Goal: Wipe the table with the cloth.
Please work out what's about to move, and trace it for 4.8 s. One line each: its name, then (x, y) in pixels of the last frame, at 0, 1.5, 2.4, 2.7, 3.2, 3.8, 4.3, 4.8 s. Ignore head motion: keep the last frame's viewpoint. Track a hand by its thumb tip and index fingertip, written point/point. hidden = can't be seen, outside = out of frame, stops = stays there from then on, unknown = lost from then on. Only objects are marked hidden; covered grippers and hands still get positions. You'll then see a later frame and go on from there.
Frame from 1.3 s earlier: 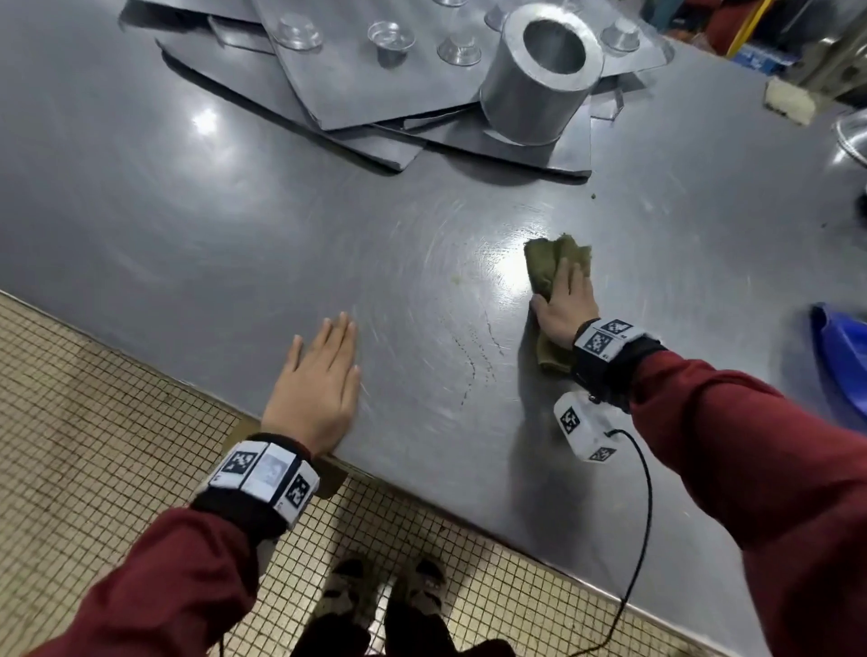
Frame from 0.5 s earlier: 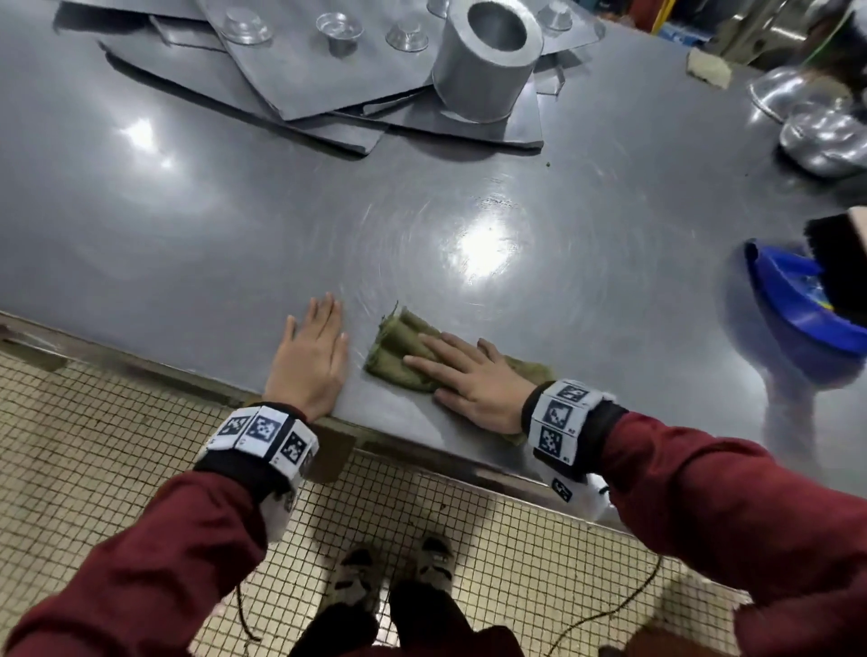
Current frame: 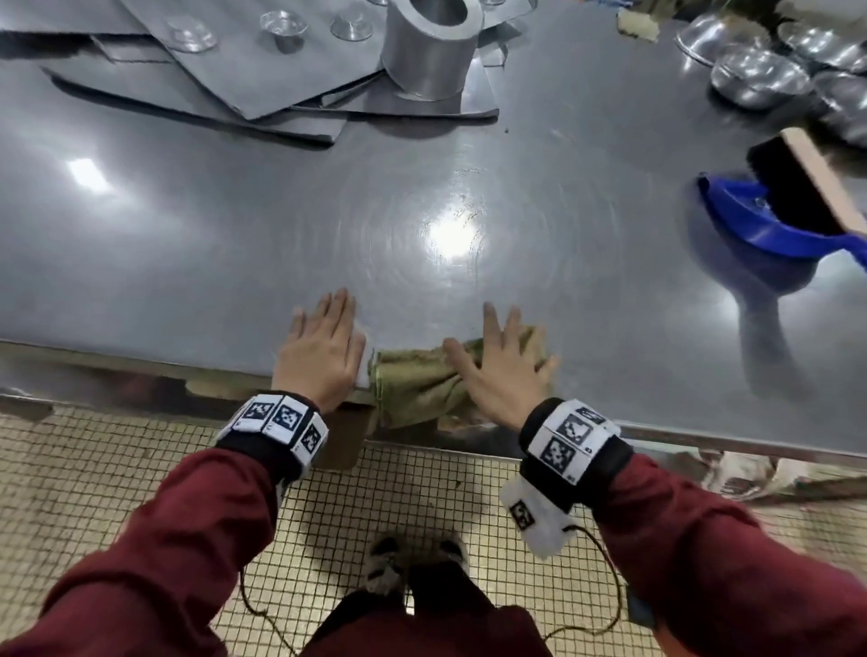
olive green cloth: (454, 381) (419, 269) (431, 333) (424, 361) (414, 358) (473, 372) (497, 386) (596, 397)
left hand: (360, 336)/(350, 294) (359, 333)/(347, 293) (357, 333)/(347, 293) (359, 336)/(351, 294) (355, 332)/(351, 291) (355, 333)/(351, 293) (358, 333)/(352, 293) (426, 383)/(410, 332)
right hand: (441, 345)/(480, 300) (386, 271)/(388, 235) (402, 359)/(403, 309) (381, 387)/(395, 347) (386, 407)/(391, 343) (412, 405)/(441, 348) (439, 397)/(477, 342) (569, 390)/(592, 370)

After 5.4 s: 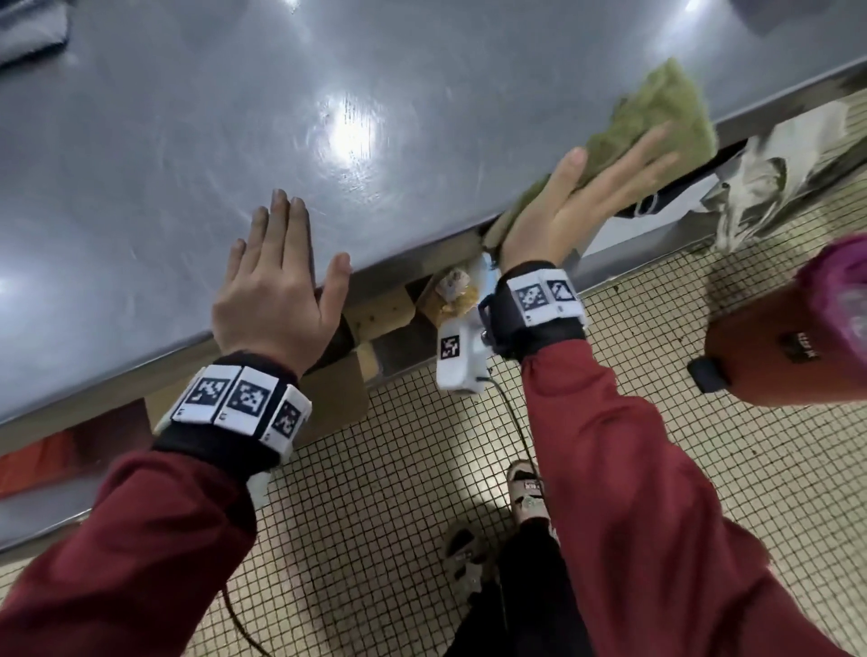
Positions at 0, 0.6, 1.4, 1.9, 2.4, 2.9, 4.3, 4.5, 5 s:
olive green cloth: (623, 149) (674, 152) (623, 170) (756, 111) (570, 176) (408, 214) (255, 254) (301, 219) (184, 263)
left hand: (338, 247)/(293, 207) (338, 246)/(289, 205) (341, 251)/(290, 202) (343, 244)/(293, 209) (341, 247)/(295, 212) (204, 267)/(166, 226) (161, 280)/(137, 234) (122, 284)/(85, 240) (84, 293)/(54, 248)
right hand: (569, 148)/(632, 141) (662, 126)/(709, 150) (592, 144)/(649, 147) (757, 87)/(826, 90) (520, 158)/(583, 149) (333, 240)/(366, 184) (201, 298)/(218, 257) (269, 229)/(267, 171) (153, 281)/(134, 221)

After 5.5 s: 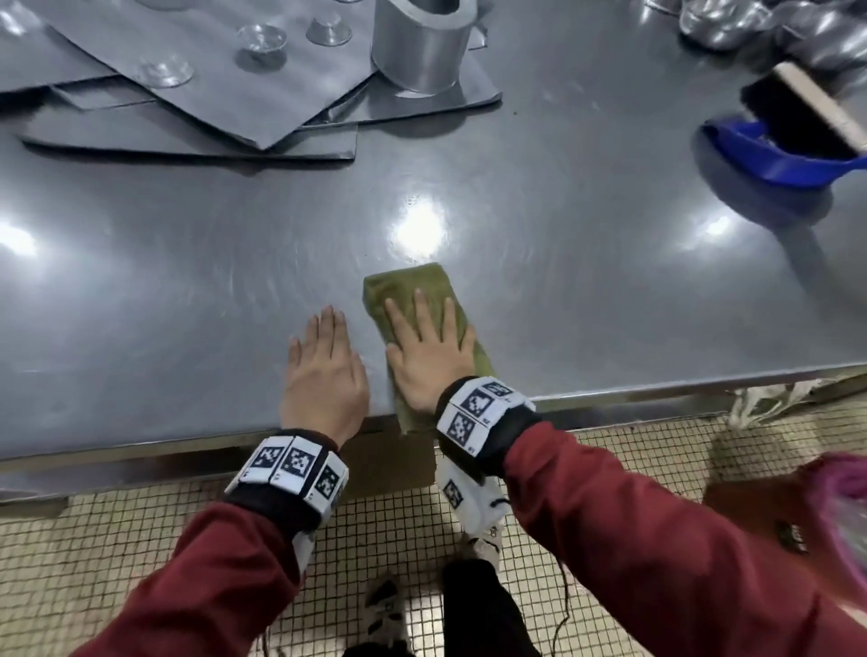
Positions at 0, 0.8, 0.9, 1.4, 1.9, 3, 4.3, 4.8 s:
olive green cloth: (424, 333) (424, 238) (479, 219) (413, 246) (516, 177) (587, 219) (587, 289) (763, 270)
left hand: (354, 349)/(336, 309) (379, 302)/(352, 268) (380, 301)/(353, 268) (383, 300)/(353, 277) (378, 304)/(351, 284) (375, 300)/(349, 273) (431, 300)/(401, 279) (600, 329)/(560, 294)
right hand: (388, 341)/(389, 295) (400, 235)/(393, 216) (458, 209)/(459, 199) (386, 257)/(373, 222) (496, 174)/(497, 152) (559, 213)/(560, 190) (574, 300)/(557, 262) (756, 268)/(757, 236)

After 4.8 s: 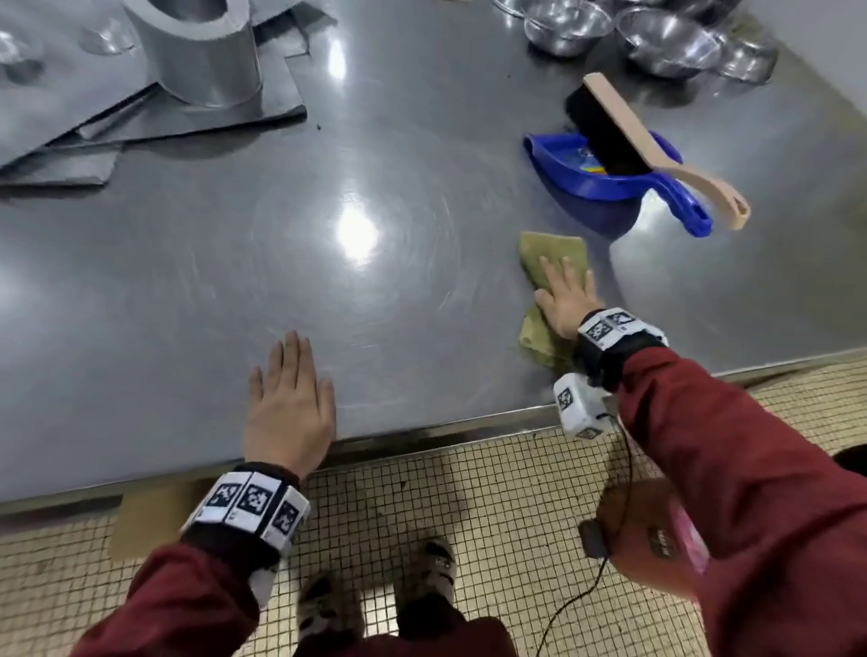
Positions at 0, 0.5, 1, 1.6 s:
olive green cloth: (553, 295) (422, 323) (465, 234) (620, 316)
right hand: (542, 293)/(549, 259) (402, 336)/(390, 295) (453, 235)/(452, 203) (603, 315)/(599, 278)

